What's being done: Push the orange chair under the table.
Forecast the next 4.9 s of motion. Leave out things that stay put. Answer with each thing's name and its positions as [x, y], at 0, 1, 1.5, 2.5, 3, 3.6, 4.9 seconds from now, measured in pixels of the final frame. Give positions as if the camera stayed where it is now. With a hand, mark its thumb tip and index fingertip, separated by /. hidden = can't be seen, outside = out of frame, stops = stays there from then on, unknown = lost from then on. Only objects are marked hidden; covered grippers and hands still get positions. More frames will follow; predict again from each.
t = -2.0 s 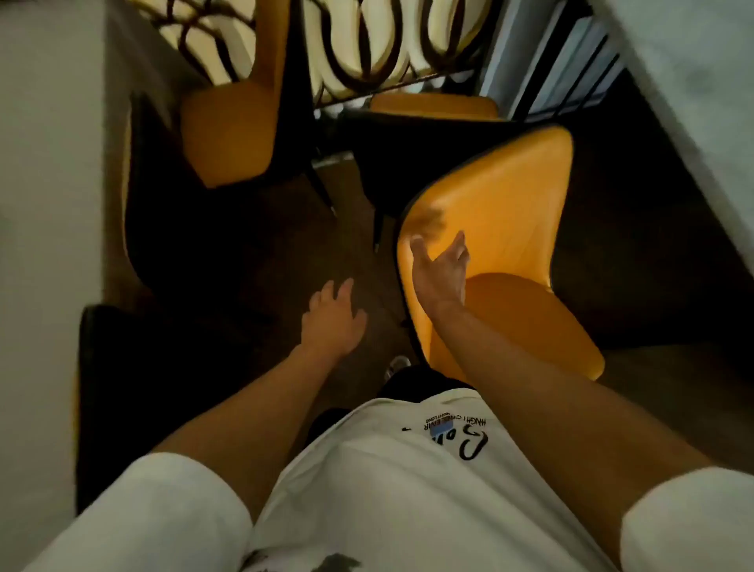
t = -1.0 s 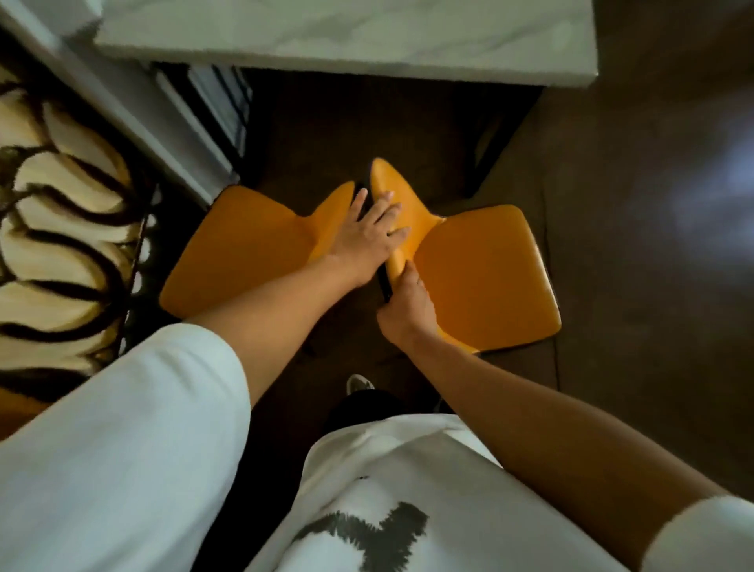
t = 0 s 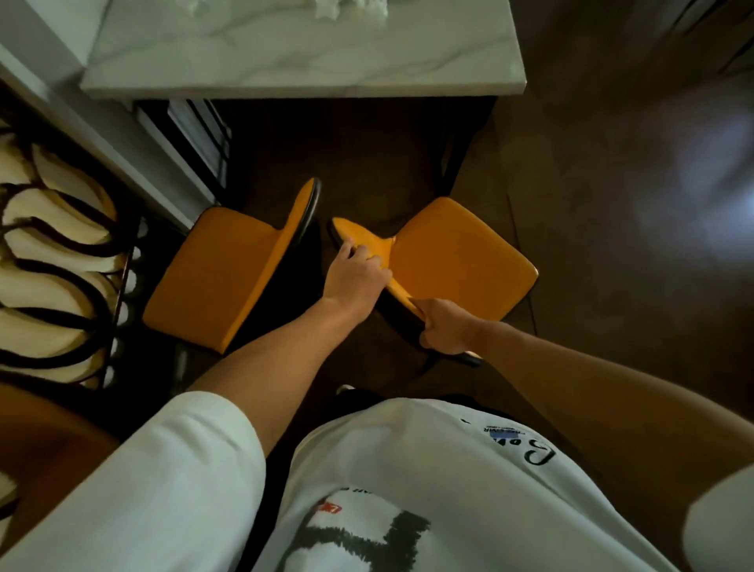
orange chair with black back: [424, 271] [459, 285] [460, 267] [427, 169] [417, 141] [416, 129] [415, 122]
left hand: [366, 285]/[376, 279] [438, 341]/[446, 304] [449, 323]/[450, 300] [431, 196]/[424, 182] [423, 161]/[416, 151] [419, 138]/[411, 128] [414, 95]/[406, 88]
right hand: [426, 336]/[409, 318] [488, 355]/[492, 312] [501, 328]/[494, 300] [464, 192]/[465, 176] [455, 154]/[451, 135] [448, 133]/[445, 116] [442, 92]/[439, 76]

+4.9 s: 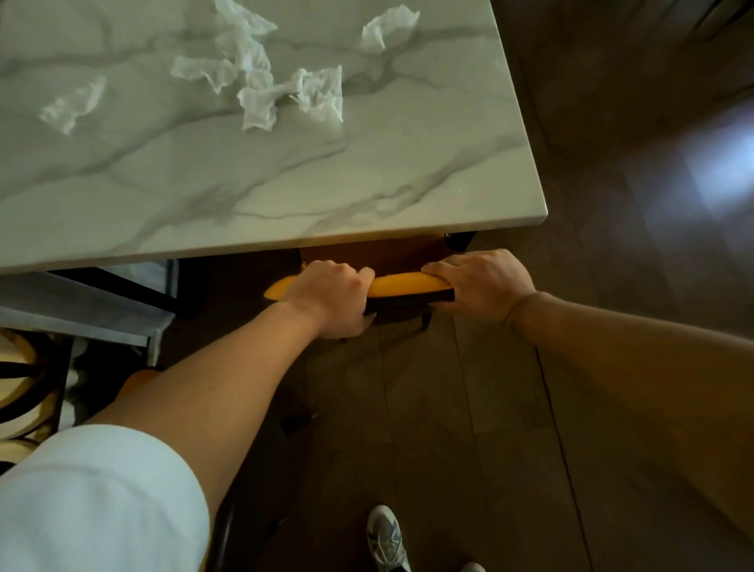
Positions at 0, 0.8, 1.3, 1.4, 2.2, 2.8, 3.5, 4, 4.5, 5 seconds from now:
orange chair with black back: [389, 281] [385, 265] [385, 263] [386, 263] [380, 264] stops
orange chair with black back: [139, 382] [139, 382] [139, 382] [139, 382] [139, 382] [139, 382] outside outside outside outside
left hand: [380, 303]/[367, 285] [372, 266]/[360, 247] [371, 263]/[360, 244] [370, 264]/[360, 245] [360, 281]/[334, 229] outside outside outside outside outside
right hand: [423, 296]/[417, 261] [419, 259]/[419, 227] [418, 258]/[419, 224] [419, 259]/[419, 225] [414, 278]/[410, 209] outside/[55, 571] outside outside outside outside

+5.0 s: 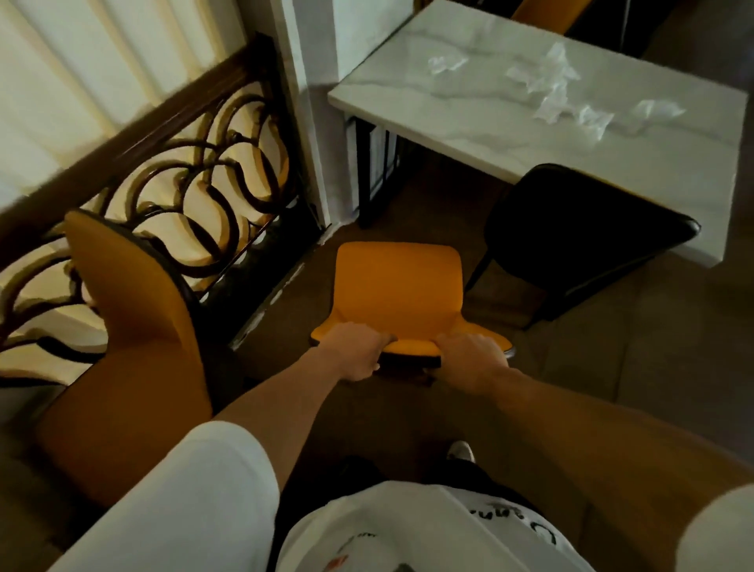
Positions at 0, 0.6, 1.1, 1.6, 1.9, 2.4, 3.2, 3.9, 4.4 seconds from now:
orange chair with black back: [398, 307] [388, 278] [394, 242] [399, 212] [402, 199] [404, 186] [400, 181] [404, 187] [403, 189]
left hand: [378, 360]/[396, 333] [356, 302]/[376, 284] [359, 251]/[376, 235] [360, 202]/[377, 193] [362, 182]/[376, 175] [371, 150]/[385, 143] [371, 118]/[386, 113] [375, 111]/[394, 103] [377, 114]/[395, 106]
right hand: [425, 365]/[433, 348] [392, 315]/[406, 291] [393, 259]/[404, 253] [389, 211]/[400, 209] [387, 188]/[398, 189] [394, 155]/[405, 158] [394, 125]/[404, 128] [399, 114]/[410, 118] [400, 117]/[413, 119]

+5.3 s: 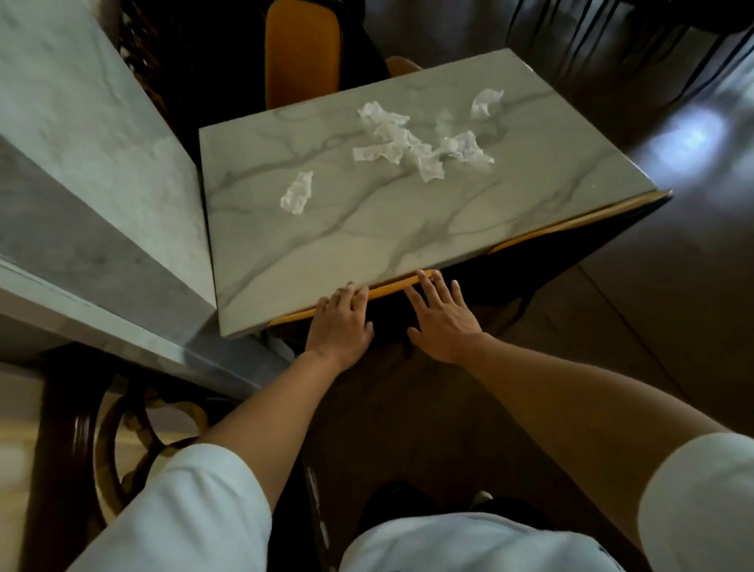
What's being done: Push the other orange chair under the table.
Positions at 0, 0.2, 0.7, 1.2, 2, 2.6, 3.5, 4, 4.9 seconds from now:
orange chair with black back: [377, 309] [337, 315] [337, 315] [337, 315] hidden hidden hidden hidden hidden
left hand: [372, 321]/[362, 286] [431, 327]/[428, 290] [570, 332]/[546, 299] [722, 302]/[684, 276] [733, 141]/[697, 136] [692, 46]/[660, 47] [555, 5]/[533, 19] outside outside
right hand: [405, 326]/[408, 280] [457, 324]/[470, 282] [609, 330]/[620, 309] [744, 306]/[743, 298] outside/[753, 134] [706, 43]/[691, 44] outside outside outside

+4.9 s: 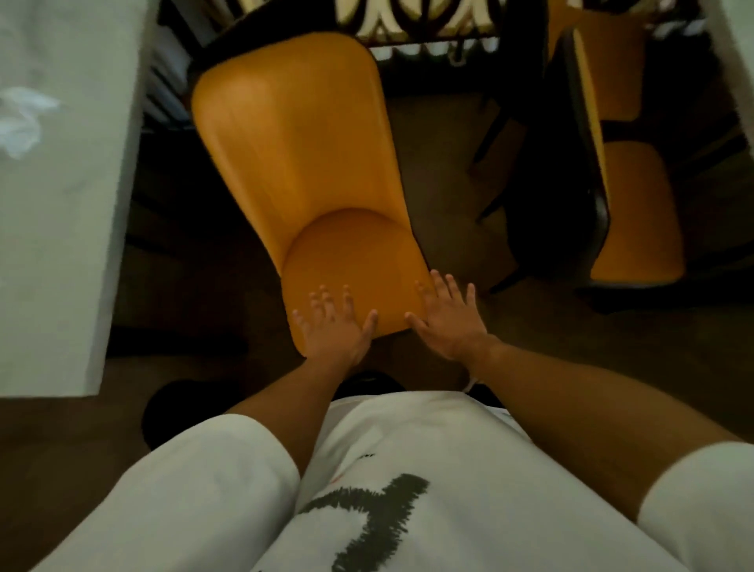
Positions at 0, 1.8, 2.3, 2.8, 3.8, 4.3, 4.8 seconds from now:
orange chair with black back: [328, 206] [310, 220] [298, 226] [313, 221] [332, 218] [330, 231] [304, 222]
right hand: [411, 307]/[422, 273] [226, 96]/[198, 112] [187, 101]/[166, 119] [204, 89]/[219, 117] [262, 59]/[264, 88] [342, 69]/[324, 70] [374, 92]/[357, 75]

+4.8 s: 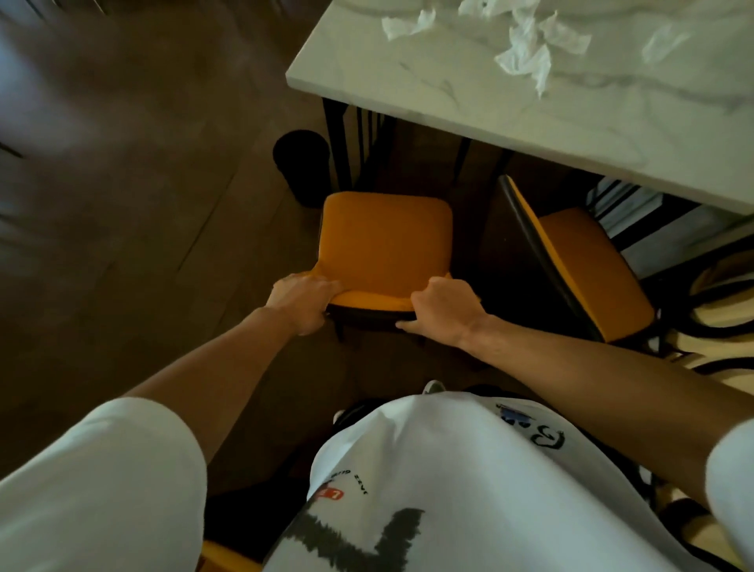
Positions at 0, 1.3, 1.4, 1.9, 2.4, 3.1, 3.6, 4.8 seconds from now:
orange chair with black back: [383, 265] [332, 221] [330, 214] [341, 177] [362, 151] [375, 131] [380, 123] [385, 96]
left hand: [321, 310]/[348, 288] [286, 265]/[321, 254] [284, 255]/[319, 246] [296, 210]/[331, 199] [316, 183]/[347, 169] [335, 160]/[363, 142] [343, 139]/[370, 123] [358, 97]/[380, 84]
right hand: [396, 323]/[427, 314] [331, 298]/[353, 254] [329, 287]/[353, 255] [338, 235]/[360, 226] [360, 202]/[378, 196] [377, 171]/[392, 164] [384, 151]/[399, 146] [396, 99]/[411, 95]

